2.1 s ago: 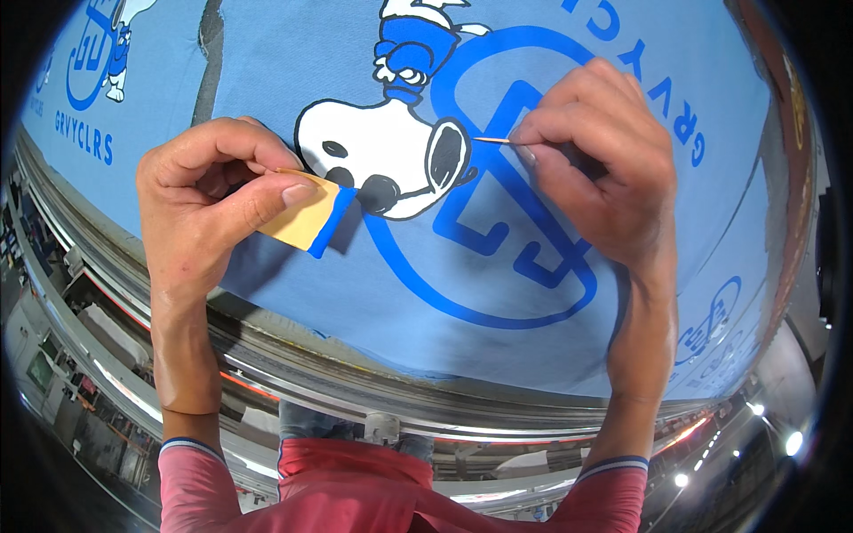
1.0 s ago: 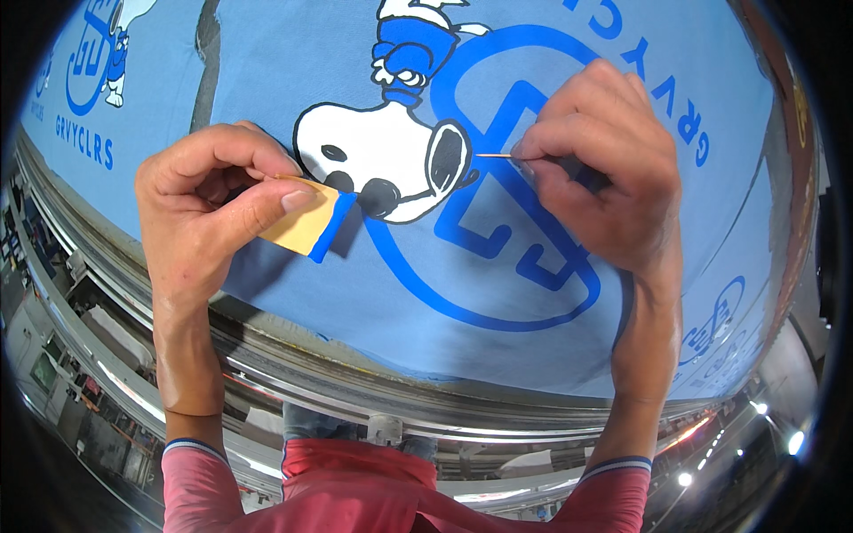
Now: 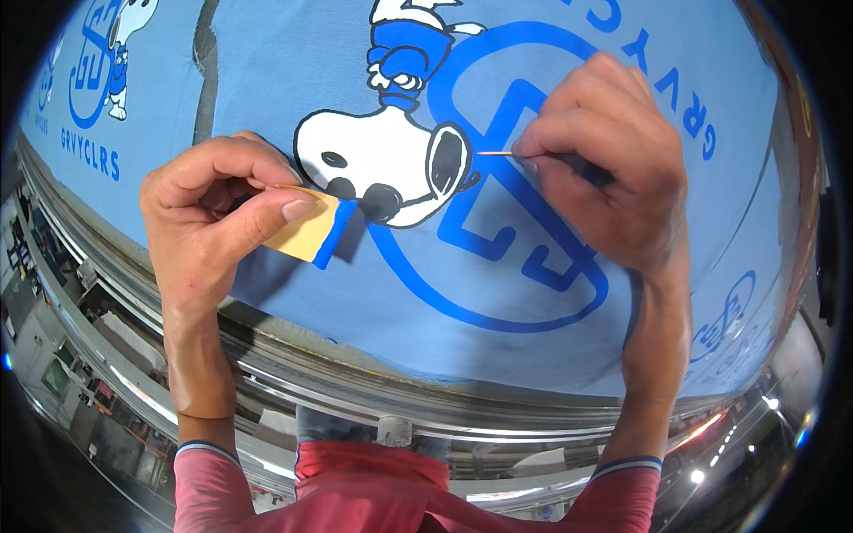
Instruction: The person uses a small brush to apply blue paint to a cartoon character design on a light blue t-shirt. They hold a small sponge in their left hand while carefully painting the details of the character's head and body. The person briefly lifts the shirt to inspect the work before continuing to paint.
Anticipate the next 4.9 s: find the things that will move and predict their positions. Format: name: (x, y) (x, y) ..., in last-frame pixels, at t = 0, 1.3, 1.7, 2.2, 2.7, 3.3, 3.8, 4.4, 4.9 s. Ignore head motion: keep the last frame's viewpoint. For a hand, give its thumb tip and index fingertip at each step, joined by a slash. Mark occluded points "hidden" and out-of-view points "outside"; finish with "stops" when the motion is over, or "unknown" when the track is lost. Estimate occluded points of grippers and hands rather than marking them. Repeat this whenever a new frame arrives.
small yellow card with blue paint on its edge: (311, 229) (356, 241) stops
thin wooden paint stick: (505, 153) (433, 254) (447, 263) (523, 186) (508, 173) stops
left hand: (300, 202)/(285, 186) (348, 207)/(343, 192) (347, 211)/(342, 193) (344, 210)/(335, 196) (345, 215)/(333, 202) stops
right hand: (566, 157)/(554, 150) (453, 261)/(457, 266) (474, 269)/(479, 271) (557, 205)/(557, 202) (556, 192)/(547, 187) stops

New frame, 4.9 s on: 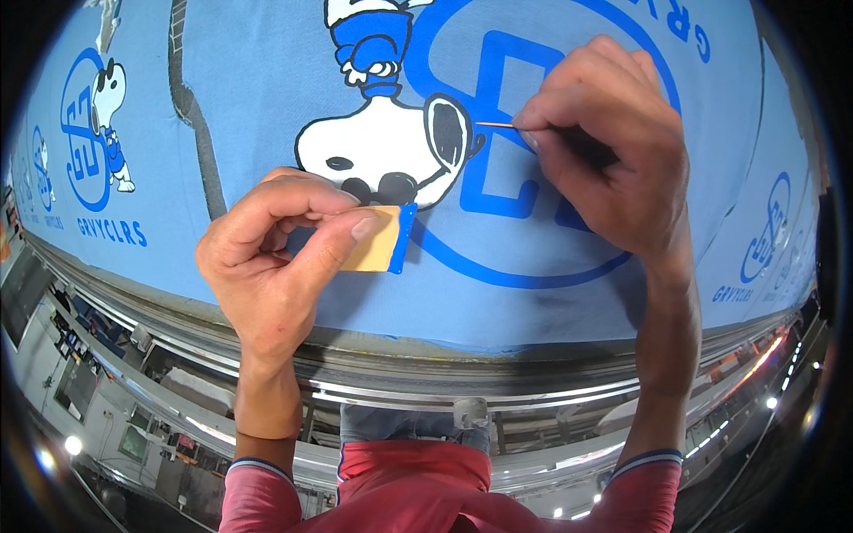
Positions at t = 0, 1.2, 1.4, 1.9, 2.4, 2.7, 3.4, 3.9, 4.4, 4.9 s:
thin wooden paint stick: (507, 125) (463, 228) (455, 222) (458, 226) (512, 141) (512, 147) (510, 143) (509, 136) (508, 140) (508, 144)
right hand: (559, 134)/(549, 129) (496, 240)/(494, 231) (501, 234)/(493, 225) (505, 236)/(497, 226) (561, 148)/(554, 147) (556, 150)/(550, 153) (552, 149)/(549, 149) (554, 144)/(547, 146) (553, 146)/(548, 150) (557, 154)/(547, 150)

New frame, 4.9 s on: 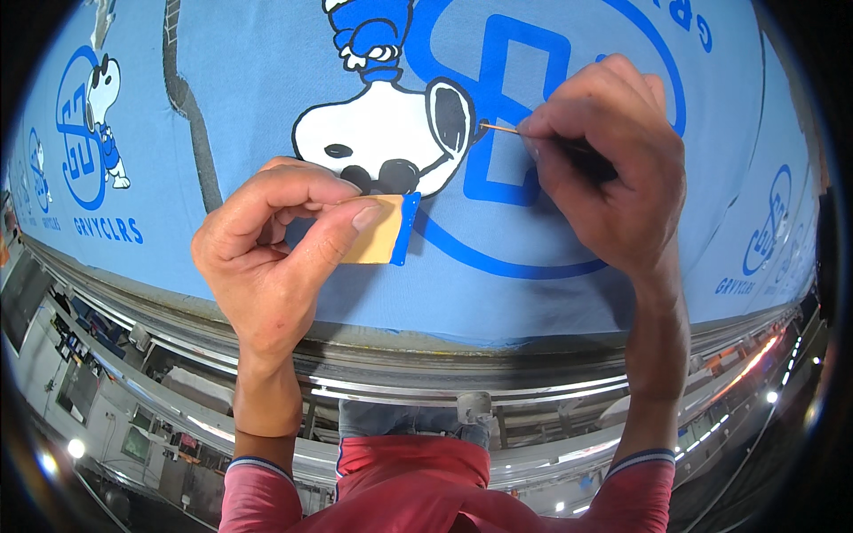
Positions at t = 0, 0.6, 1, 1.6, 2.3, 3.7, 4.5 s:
thin wooden paint stick: (512, 131) (510, 137) (509, 139) (464, 217) (459, 213) (511, 144) (509, 147)
right hand: (561, 141)/(551, 136) (558, 151)/(549, 141) (559, 152)/(550, 143) (514, 228)/(509, 208) (510, 225)/(499, 210) (552, 158)/(550, 150) (550, 161)/(549, 153)

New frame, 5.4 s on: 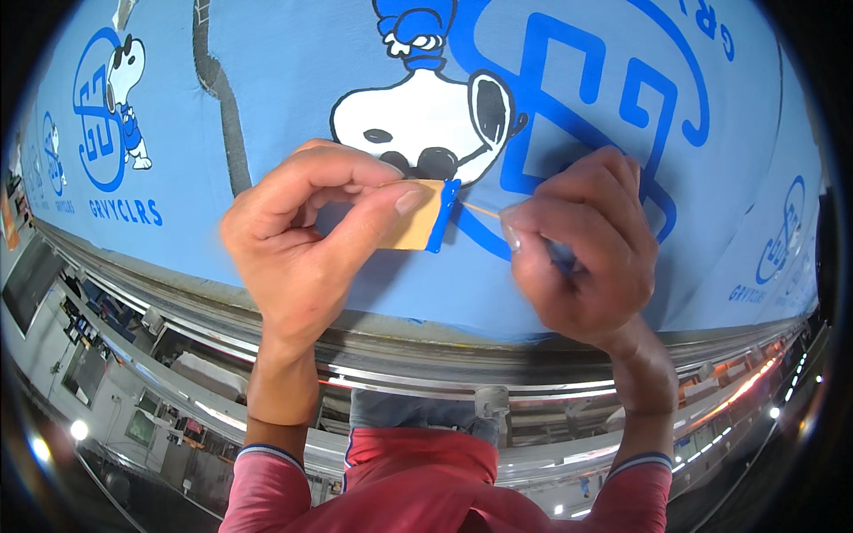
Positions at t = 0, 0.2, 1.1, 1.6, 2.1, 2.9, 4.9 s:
thin wooden paint stick: (494, 215) (492, 209) (585, 143) (557, 129) (557, 127) (555, 123) (570, 128)
right hand: (532, 225)/(531, 215) (525, 223)/(524, 213) (611, 166)/(614, 153) (602, 139)/(594, 133) (601, 138)/(594, 133) (598, 133)/(593, 129) (615, 145)/(612, 131)

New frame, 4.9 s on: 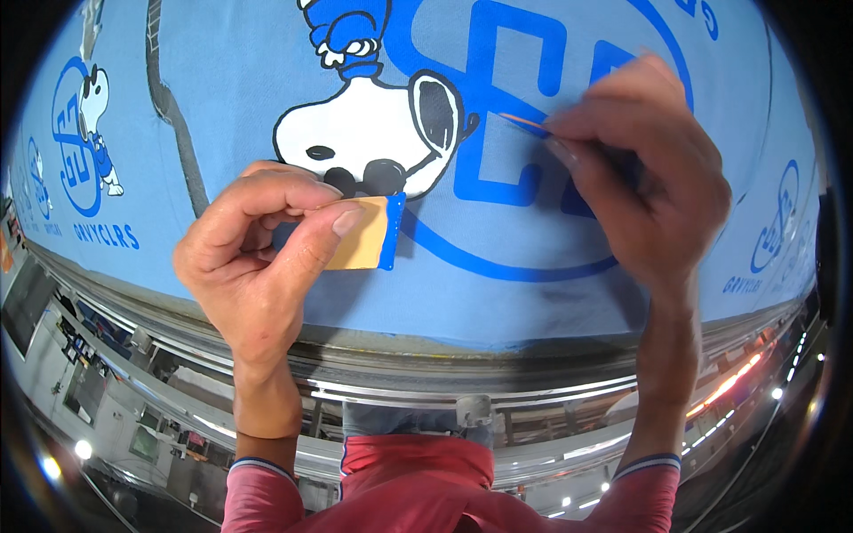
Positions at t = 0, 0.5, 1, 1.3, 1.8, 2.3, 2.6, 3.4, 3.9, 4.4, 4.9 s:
thin wooden paint stick: (533, 125) (516, 160) (510, 155) (508, 157) (510, 149) (472, 224) (445, 232) (516, 174) (502, 169) stops
right hand: (586, 141)/(580, 126) (535, 182)/(544, 174) (530, 175)/(540, 168) (545, 179)/(543, 168) (547, 176)/(546, 165) (512, 235)/(511, 227) (491, 238)/(484, 230) (539, 207)/(542, 190) (537, 192)/(536, 183) (534, 187)/(537, 177) (539, 187)/(540, 175)

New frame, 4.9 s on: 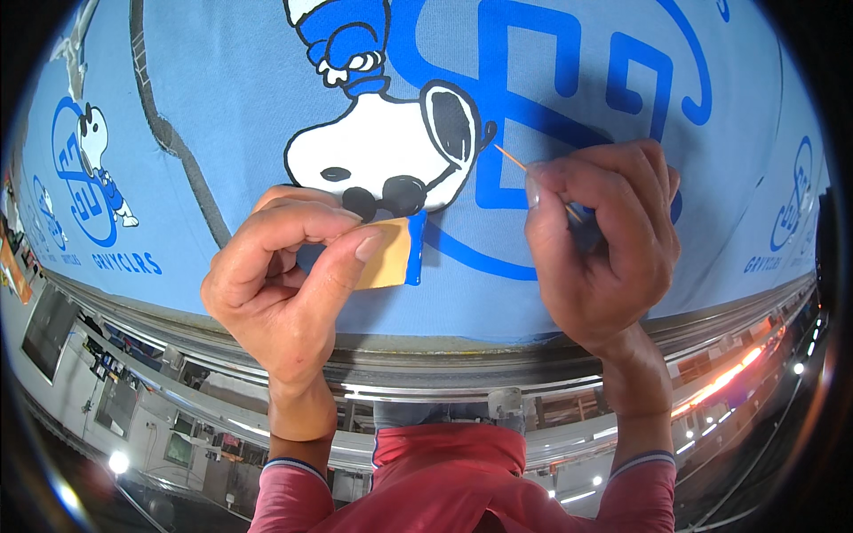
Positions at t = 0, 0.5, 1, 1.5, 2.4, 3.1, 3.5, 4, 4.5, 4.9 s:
small yellow card with blue paint on its edge: (391, 253) (389, 254) (390, 254) (390, 254) (283, 251) (122, 341) (83, 315) (98, 304) (160, 289) (166, 264)
thin wooden paint stick: (522, 167) (526, 163) (518, 172) (513, 177) (604, 152) (487, 299) (206, 348) (257, 335) (144, 215) (145, 221)
left hand: (365, 233)/(342, 224) (365, 236)/(339, 225) (363, 237)/(341, 225) (363, 237)/(341, 225) (240, 225)/(240, 212) (107, 337)/(109, 330) (74, 306)/(76, 305) (87, 293)/(89, 290) (150, 282)/(148, 278) (165, 264)/(154, 267)
right hand: (558, 186)/(559, 176) (558, 187)/(559, 177) (554, 190)/(556, 182) (550, 191)/(546, 183) (613, 180)/(625, 186) (490, 326)/(497, 310) (212, 359)/(212, 357) (265, 344)/(258, 341) (148, 194)/(128, 197) (154, 209)/(131, 215)

